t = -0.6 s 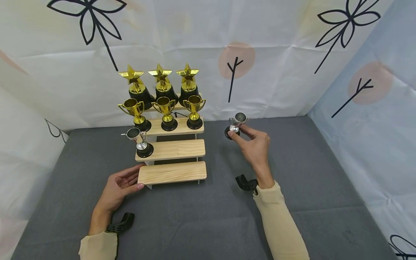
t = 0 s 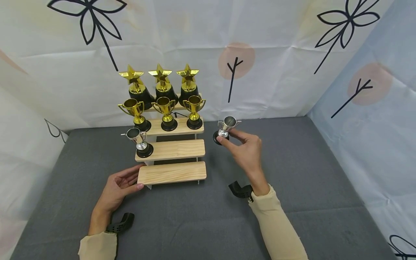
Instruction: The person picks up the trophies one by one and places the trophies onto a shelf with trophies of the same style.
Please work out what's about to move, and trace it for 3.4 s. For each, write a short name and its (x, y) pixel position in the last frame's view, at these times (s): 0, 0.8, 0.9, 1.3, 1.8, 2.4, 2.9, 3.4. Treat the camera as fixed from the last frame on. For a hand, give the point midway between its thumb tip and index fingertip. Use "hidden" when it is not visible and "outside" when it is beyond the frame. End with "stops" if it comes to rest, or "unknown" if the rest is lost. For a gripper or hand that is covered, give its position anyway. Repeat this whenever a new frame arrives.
small silver trophy cup: (224, 130) (202, 136) (198, 136) (181, 140) (173, 140) (170, 141) (168, 141) hidden
right hand: (222, 134) (198, 141) (195, 141) (178, 144) (170, 144) (167, 144) (166, 144) unknown

